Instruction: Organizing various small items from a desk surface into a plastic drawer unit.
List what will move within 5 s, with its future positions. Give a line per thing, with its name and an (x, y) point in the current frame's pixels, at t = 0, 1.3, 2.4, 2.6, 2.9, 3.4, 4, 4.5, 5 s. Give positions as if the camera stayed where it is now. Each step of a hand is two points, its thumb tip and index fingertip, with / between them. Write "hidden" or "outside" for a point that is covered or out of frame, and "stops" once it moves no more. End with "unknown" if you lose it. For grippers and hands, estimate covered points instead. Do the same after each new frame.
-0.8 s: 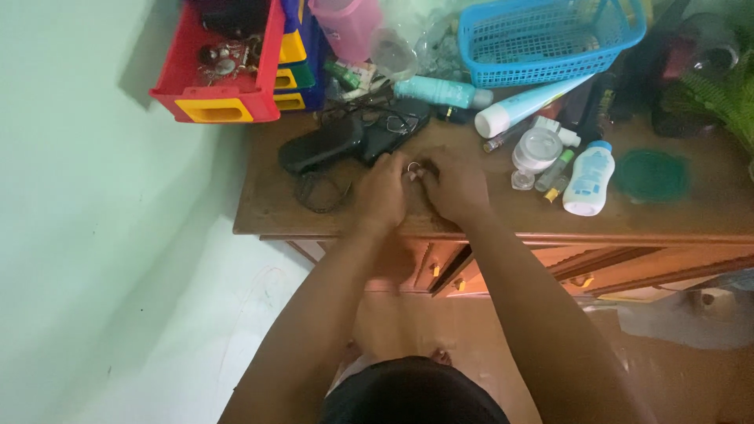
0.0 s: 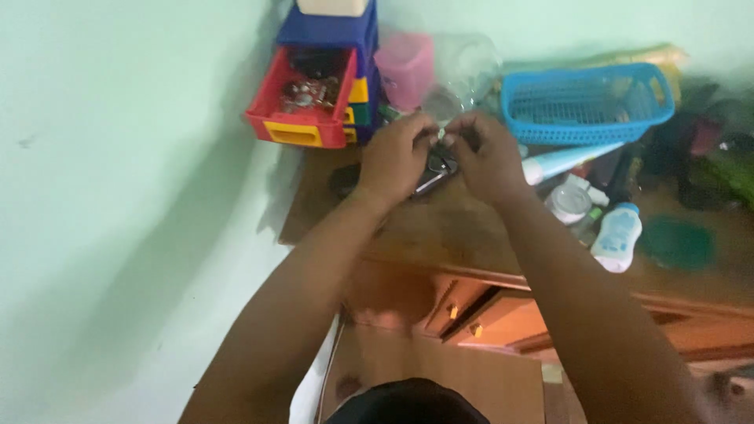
small silver ring jewelry: (441, 135) (301, 97) hidden hidden hidden hidden hidden hidden hidden
red plastic drawer with yellow handle: (303, 100) (303, 100) (301, 85) (310, 78) (315, 73) (321, 67) (321, 58) stops
left hand: (431, 137)/(433, 126) (298, 105)/(290, 101) (307, 113)/(256, 47) (311, 104)/(259, 39) (310, 89)/(255, 36) (307, 80)/(288, 61) (312, 83)/(280, 49) (370, 110)/(367, 109) (397, 162)/(391, 155)
right hand: (448, 141)/(454, 131) (314, 101)/(318, 96) (335, 116)/(331, 56) (343, 102)/(347, 37) (349, 89)/(353, 36) (352, 71)/(359, 43) (388, 87)/(389, 50) (455, 116)/(451, 102) (431, 166)/(433, 149)

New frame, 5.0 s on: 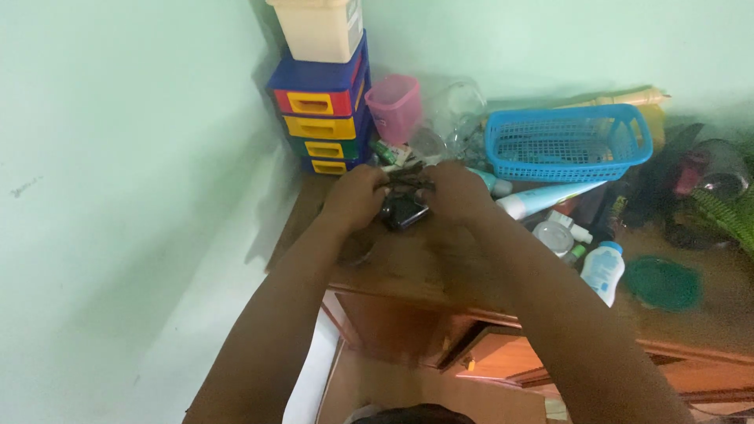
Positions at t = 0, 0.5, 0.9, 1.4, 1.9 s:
left hand: (387, 191)/(383, 184) (394, 209)/(388, 184) (385, 177)/(391, 176) (370, 171)/(370, 163) (348, 229)/(335, 209)
right hand: (419, 195)/(423, 179) (415, 196)/(418, 181) (433, 179)/(436, 168) (404, 151)/(403, 143) (351, 218)/(345, 209)

